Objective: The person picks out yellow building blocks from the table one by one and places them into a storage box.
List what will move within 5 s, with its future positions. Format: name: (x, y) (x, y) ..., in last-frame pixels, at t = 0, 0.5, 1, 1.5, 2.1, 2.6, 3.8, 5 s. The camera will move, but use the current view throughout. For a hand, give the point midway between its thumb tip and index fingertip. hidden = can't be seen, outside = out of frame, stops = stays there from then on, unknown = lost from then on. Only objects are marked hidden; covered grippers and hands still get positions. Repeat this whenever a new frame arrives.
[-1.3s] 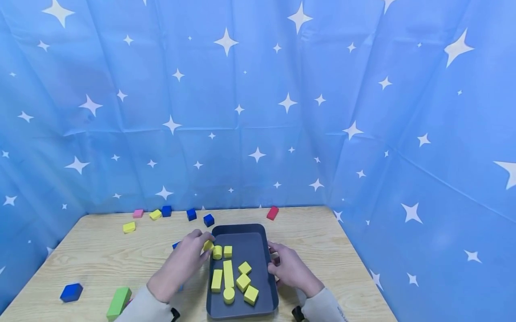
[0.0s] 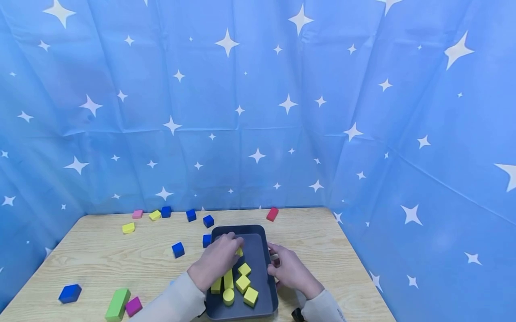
yellow rectangular block: (128, 228) (128, 228) (128, 228) (128, 228) (128, 228) hidden hidden (152, 230)
left hand: (247, 254) (245, 254) (234, 246) (211, 238) (169, 236) (147, 229) (141, 236) (159, 232)

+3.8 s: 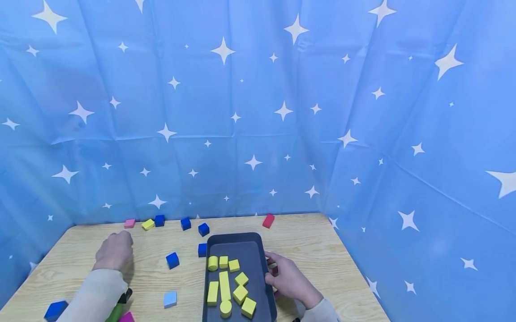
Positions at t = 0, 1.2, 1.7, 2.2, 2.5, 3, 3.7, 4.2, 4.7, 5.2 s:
yellow rectangular block: hidden (146, 239) (160, 235) (185, 235) (203, 239) (224, 244) (242, 252) (244, 261) stops
left hand: (133, 246) (152, 241) (168, 237) (195, 238) (212, 239) (234, 246) (251, 255) (254, 254) (244, 249) (225, 244)

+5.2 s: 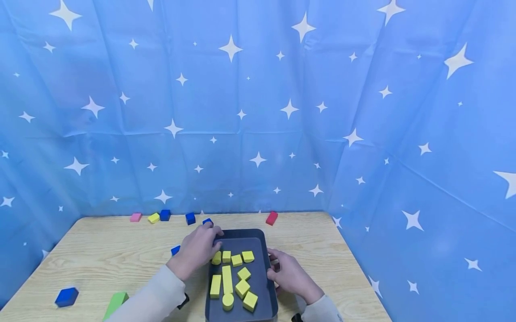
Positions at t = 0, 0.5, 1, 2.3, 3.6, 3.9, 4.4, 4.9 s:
yellow rectangular block: (154, 218) (154, 218) (154, 218) hidden (156, 237) (160, 238) (168, 234) (183, 235)
left hand: (228, 240) (204, 234) (170, 227) (165, 226) (165, 242) (168, 241) (178, 237) (195, 238)

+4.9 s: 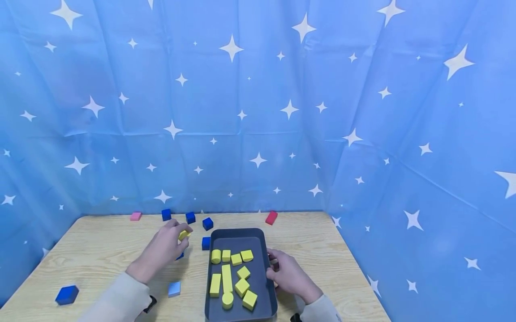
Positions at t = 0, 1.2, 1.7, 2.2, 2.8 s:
yellow rectangular block: (183, 235) (236, 259) (252, 274) (256, 279) (257, 281)
left hand: (195, 238) (248, 262) (264, 278) (268, 284) (259, 278)

